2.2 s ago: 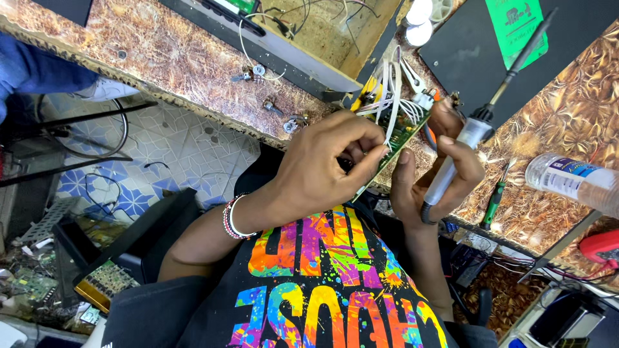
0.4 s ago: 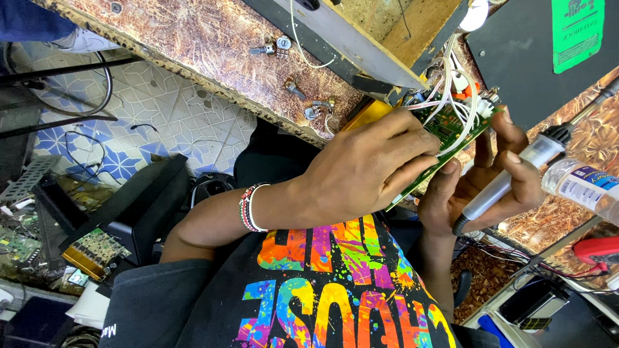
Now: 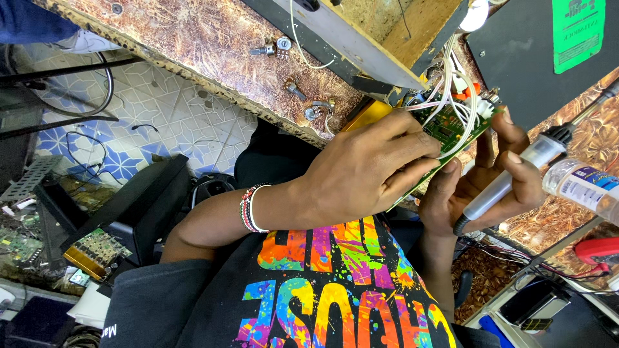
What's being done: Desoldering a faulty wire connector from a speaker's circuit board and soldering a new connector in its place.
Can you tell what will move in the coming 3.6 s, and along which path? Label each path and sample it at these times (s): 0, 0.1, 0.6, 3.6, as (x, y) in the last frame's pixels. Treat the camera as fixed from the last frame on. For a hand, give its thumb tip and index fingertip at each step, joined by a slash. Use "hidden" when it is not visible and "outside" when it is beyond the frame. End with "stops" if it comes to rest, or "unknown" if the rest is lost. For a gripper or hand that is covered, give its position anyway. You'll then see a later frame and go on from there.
green circuit board with yellow heatsink: (445, 135) (446, 134) (451, 141) (426, 140)
soldering iron with clear handle: (542, 150) (542, 148) (520, 136) (534, 259)
white ribbon cable connector: (472, 100) (471, 97) (479, 107) (418, 80)
left hand: (266, 122)/(274, 136) (265, 121)/(273, 136) (273, 115)/(296, 140) (340, 81)/(376, 110)
right hand: (584, 126)/(576, 140) (581, 128)/(575, 141) (558, 163)/(558, 177) (570, 292)/(577, 301)

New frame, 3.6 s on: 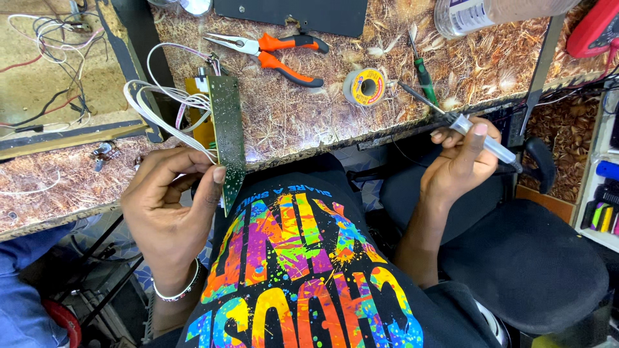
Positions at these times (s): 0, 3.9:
green circuit board with yellow heatsink: (224, 135) (212, 138)
soldering iron with clear handle: (464, 126) (348, 168)
white ribbon cable connector: (150, 114) (164, 128)
left hand: (88, 173)/(95, 185) (81, 209)/(80, 219)
right hand: (528, 128)/(524, 138) (419, 128)/(407, 141)

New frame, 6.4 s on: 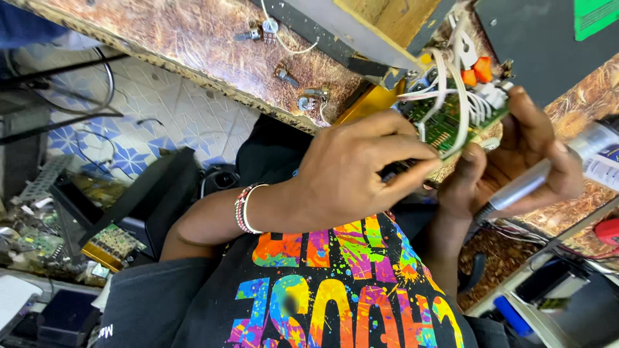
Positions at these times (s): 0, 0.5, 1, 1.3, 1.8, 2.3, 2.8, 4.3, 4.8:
green circuit board with yellow heatsink: (447, 130) (454, 128) (450, 121) (441, 117) (440, 118) (436, 123) (456, 133) hidden hidden
soldering iron with clear handle: (585, 145) (561, 114) (593, 222) (583, 247) (566, 250) (581, 235) (531, 87) hidden hidden
white ribbon cable connector: (462, 99) (476, 98) (431, 83) (421, 81) (414, 70) (424, 79) (460, 97) hidden hidden
left hand: (252, 122)/(260, 138) (258, 135)/(286, 164) (288, 103)/(330, 133) (300, 93)/(345, 122) (314, 84)/(361, 113) (287, 80)/(329, 109) (277, 102)/(305, 129) unknown
right hand: outside/(617, 116) (605, 114)/(608, 132) outside outside (618, 268)/outside outside (594, 114)/(598, 131) unknown

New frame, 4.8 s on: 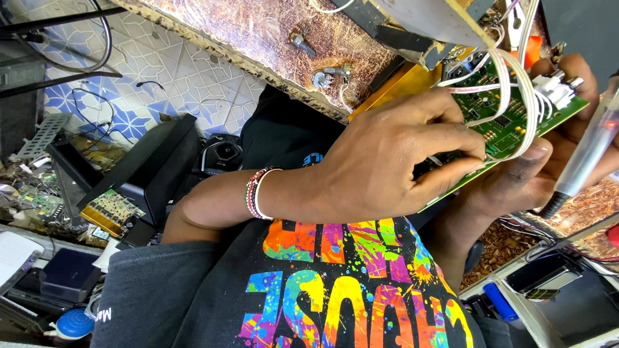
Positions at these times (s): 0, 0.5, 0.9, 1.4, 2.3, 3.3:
green circuit board with yellow heatsink: hidden (496, 128) (500, 123) (490, 121) (505, 136) (515, 156)
soldering iron with clear handle: hidden (605, 101) (594, 94) (584, 86) (606, 99) (618, 185)
white ribbon cable connector: hidden (528, 102) (517, 97) (496, 87) (527, 118) (510, 118)

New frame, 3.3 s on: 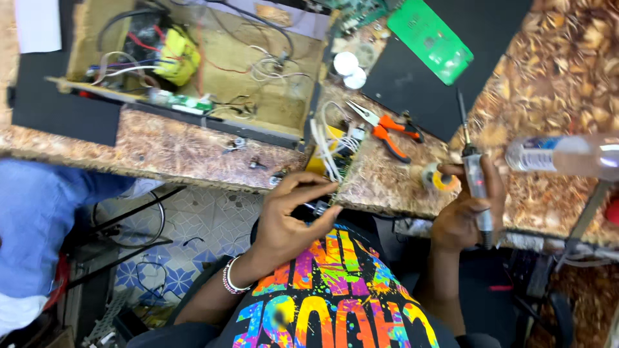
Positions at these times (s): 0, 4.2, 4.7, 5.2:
soldering iron with clear handle: (472, 164) (407, 247) (405, 247) (422, 246)
right hand: (533, 174)/(528, 183) (491, 238)/(493, 241) (489, 238)/(491, 240) (502, 238)/(503, 241)

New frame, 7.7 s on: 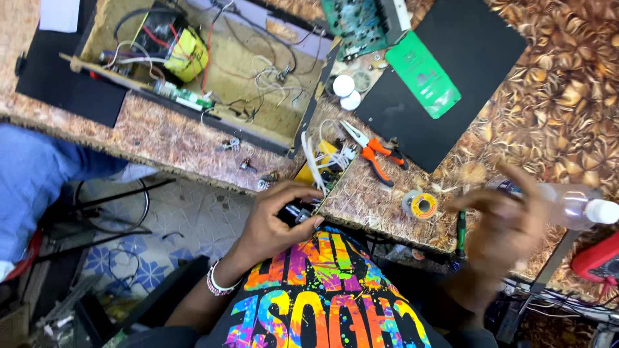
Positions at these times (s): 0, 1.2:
white ribbon cable connector: (311, 159) (370, 181)
left hand: (215, 191)/(220, 201) (248, 188)/(252, 194)
right hand: (532, 174)/(530, 186) (450, 195)/(444, 201)

